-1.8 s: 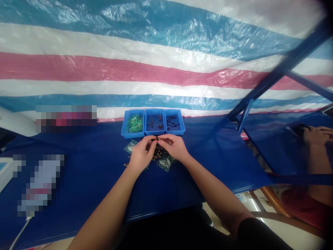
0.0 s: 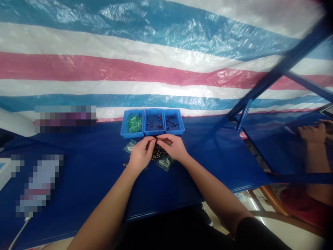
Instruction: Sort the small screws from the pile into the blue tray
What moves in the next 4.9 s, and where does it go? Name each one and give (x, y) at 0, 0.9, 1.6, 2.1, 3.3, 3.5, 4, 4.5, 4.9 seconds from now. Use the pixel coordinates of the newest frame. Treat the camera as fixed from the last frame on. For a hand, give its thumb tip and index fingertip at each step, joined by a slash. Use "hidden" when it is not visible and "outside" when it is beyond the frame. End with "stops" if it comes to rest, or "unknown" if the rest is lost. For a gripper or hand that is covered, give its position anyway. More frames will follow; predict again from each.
left hand: (154, 142)/(155, 140) (155, 143)/(157, 139) (155, 144)/(157, 138) (156, 145)/(158, 144) (155, 142)/(156, 147) (155, 143)/(156, 147) (147, 139)/(150, 140) stops
right hand: (159, 142)/(157, 138) (158, 143)/(156, 139) (158, 143)/(157, 138) (159, 144)/(155, 140) (159, 144)/(155, 142) (159, 143)/(156, 141) (160, 144)/(158, 143) (159, 146)/(156, 143) (156, 154)/(156, 151)

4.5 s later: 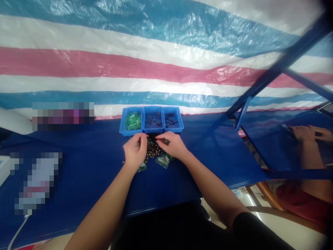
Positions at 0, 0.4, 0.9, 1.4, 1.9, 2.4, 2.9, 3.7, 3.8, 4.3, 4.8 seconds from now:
left hand: (145, 137)/(148, 136) (147, 137)/(150, 138) (147, 137)/(150, 138) (154, 140)/(155, 136) (156, 142)/(156, 137) (155, 142)/(156, 137) (152, 139)/(154, 138) stops
right hand: (158, 143)/(155, 140) (156, 151)/(155, 149) (156, 150)/(157, 151) (160, 141)/(159, 141) (160, 137)/(161, 137) (158, 139)/(157, 137) stops

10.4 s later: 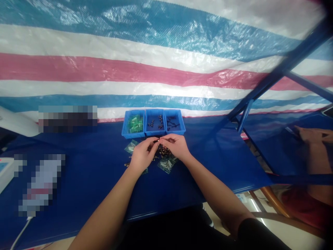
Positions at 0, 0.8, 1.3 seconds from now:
right hand: (160, 141)/(160, 140) (162, 132)/(162, 124) (161, 148)/(160, 146)

